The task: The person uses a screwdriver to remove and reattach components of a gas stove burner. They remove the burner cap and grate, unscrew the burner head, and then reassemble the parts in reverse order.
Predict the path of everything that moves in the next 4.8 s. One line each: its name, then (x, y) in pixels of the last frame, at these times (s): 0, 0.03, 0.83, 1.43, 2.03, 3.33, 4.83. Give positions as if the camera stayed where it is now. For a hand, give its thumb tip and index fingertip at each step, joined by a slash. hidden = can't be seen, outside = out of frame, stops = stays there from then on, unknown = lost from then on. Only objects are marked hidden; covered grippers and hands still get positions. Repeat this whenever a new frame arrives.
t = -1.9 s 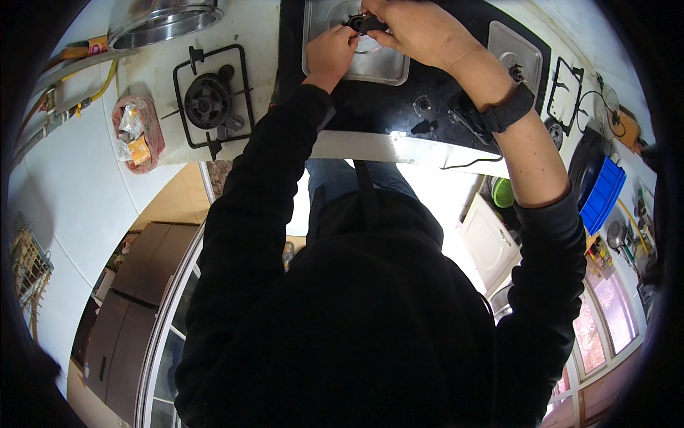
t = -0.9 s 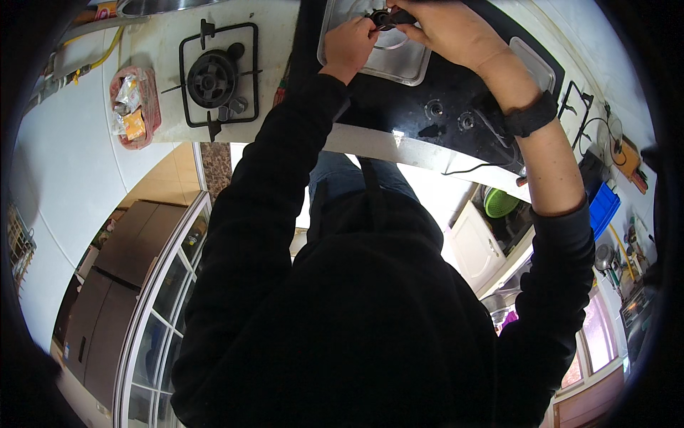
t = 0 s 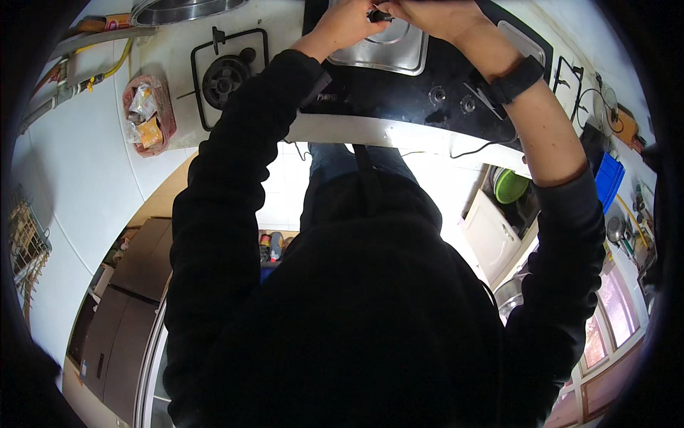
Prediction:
black and red screwdriver: (379, 15) (378, 14) (385, 10) (392, 9) (386, 4) (393, 11) (392, 5)
left hand: (385, 20)/(383, 9) (382, 21)/(382, 10) (397, 23)/(396, 11) (400, 25)/(395, 6) (401, 24)/(400, 6) (398, 27)/(398, 7) (356, 27)/(355, 12)
right hand: (397, 5)/(416, 6) (395, 6)/(417, 8) (400, 8)/(423, 8) (393, 7)/(412, 5) (400, 7)/(420, 4) (393, 12)/(416, 8) (391, 14)/outside

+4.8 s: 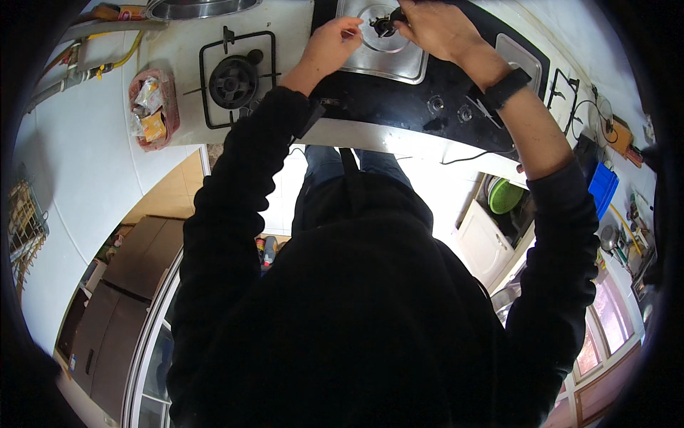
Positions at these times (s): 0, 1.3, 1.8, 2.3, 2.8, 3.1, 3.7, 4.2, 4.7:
black and red screwdriver: (398, 16) (398, 25) (396, 22) (448, 52) (448, 85) (440, 94) (438, 95) (444, 31) hidden
left hand: (362, 35)/(362, 21) (323, 104)/(324, 98) (290, 38)/(282, 30) (273, 24)/(268, 22) (336, 57)/(342, 55) (344, 65)/(357, 66) (349, 63)/(362, 66) (362, 30)/(363, 21) (373, 16)/(369, 14)
right hand: (396, 24)/(403, 1) (406, 26)/(399, 9) (393, 27)/(408, 14) (461, 63)/(475, 58) (476, 106)/(475, 98) (468, 112)/(468, 101) (464, 118)/(470, 95) (474, 46)/(474, 26) outside

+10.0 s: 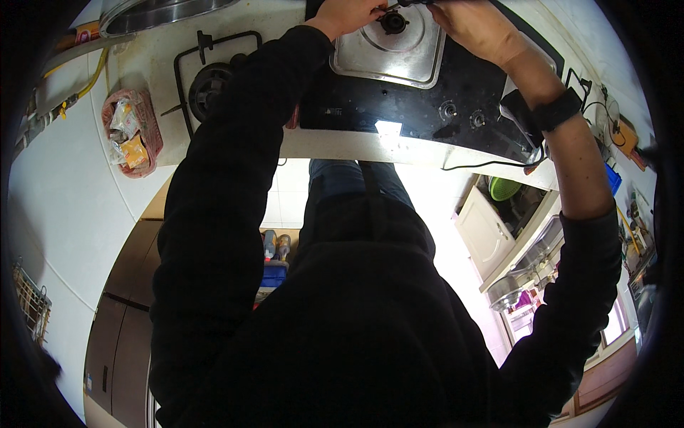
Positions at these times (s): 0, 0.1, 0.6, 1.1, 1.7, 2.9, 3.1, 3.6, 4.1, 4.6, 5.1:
black and red screwdriver: (415, 2) (415, 2) (409, 3) (400, 1) (412, 4) (408, 8) (405, 3) (404, 1) outside (410, 2) (418, 9)
left hand: (382, 14)/(377, 9) (381, 14)/(376, 9) (376, 10)/(377, 5) (406, 13)/outside (363, 14)/(358, 1) (365, 21)/(363, 10) (375, 11)/(374, 4) (384, 12)/(385, 6) (385, 14)/(380, 11) (379, 9)/(381, 2) (374, 10)/(375, 2)
right hand: (428, 9)/outside (426, 7)/outside outside outside (414, 10)/outside (419, 14)/outside (415, 8)/outside (417, 6)/outside (432, 9)/outside (437, 11)/outside (444, 23)/outside

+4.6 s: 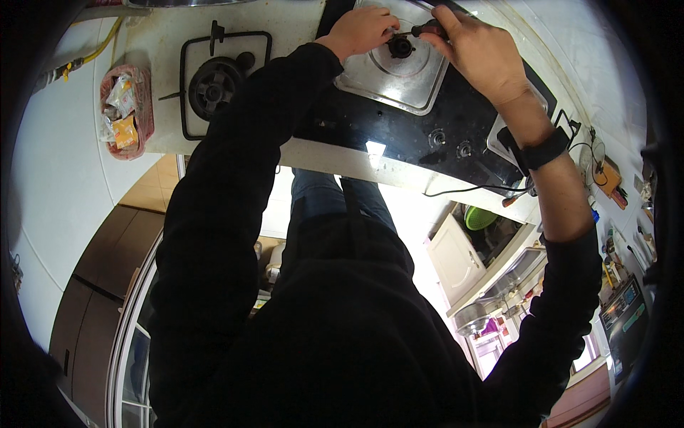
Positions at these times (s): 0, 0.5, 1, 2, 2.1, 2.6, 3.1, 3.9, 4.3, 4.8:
black and red screwdriver: (423, 30) (428, 38) (428, 50) (489, 86) (490, 95) (456, 96) (449, 73) (482, 115) (482, 104) (458, 114)
small dark screw: hidden hidden hidden hidden hidden hidden hidden hidden (418, 59) (390, 75)
left hand: (389, 31)/(393, 25) (385, 32)/(387, 24) (374, 43)/(375, 38) (397, 11)/(394, 8) (392, 5)/(387, 1) (347, 46)/(352, 37) (348, 37)/(353, 30) (337, 69)/(346, 65) (361, 68)/(377, 69) (377, 69)/(394, 72)
right hand: (446, 43)/(446, 25) (450, 55)/(455, 33) (438, 62)/(447, 49) (498, 107)/(507, 102) (501, 119)/(504, 118) (445, 93)/(455, 74) (435, 71)/(451, 61) (486, 108)/(487, 88) (522, 128)/(499, 107) (505, 135)/(481, 119)

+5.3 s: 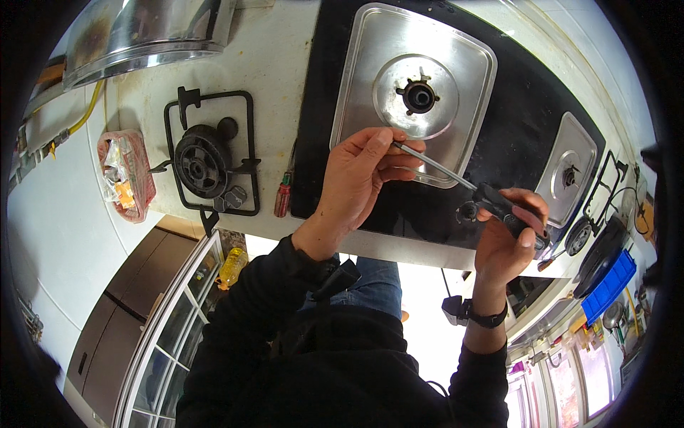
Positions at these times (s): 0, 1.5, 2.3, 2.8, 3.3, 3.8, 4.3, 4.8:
black and red screwdriver: (482, 194) (492, 112) (548, 115) (520, 102) (485, 85) (449, 71) (437, 98) (448, 108)
small dark screw: (397, 143) (419, 78) (412, 78) (415, 73) (401, 71) (404, 71) hidden hidden
left hand: (376, 130)/(402, 134) (410, 81)/(427, 71) (387, 79)/(410, 85) (394, 74)/(400, 66) (400, 77)/(406, 66) (402, 77)/(400, 66) (407, 76)/(426, 57) (408, 77)/(422, 69)
right hand: (529, 237)/(523, 196) (514, 188)/(549, 130) (610, 171)/(597, 108) (578, 139)/(568, 99) (537, 109)/(536, 76) (490, 84)/(505, 59) (436, 88)/(489, 79) (414, 113)/(486, 89)

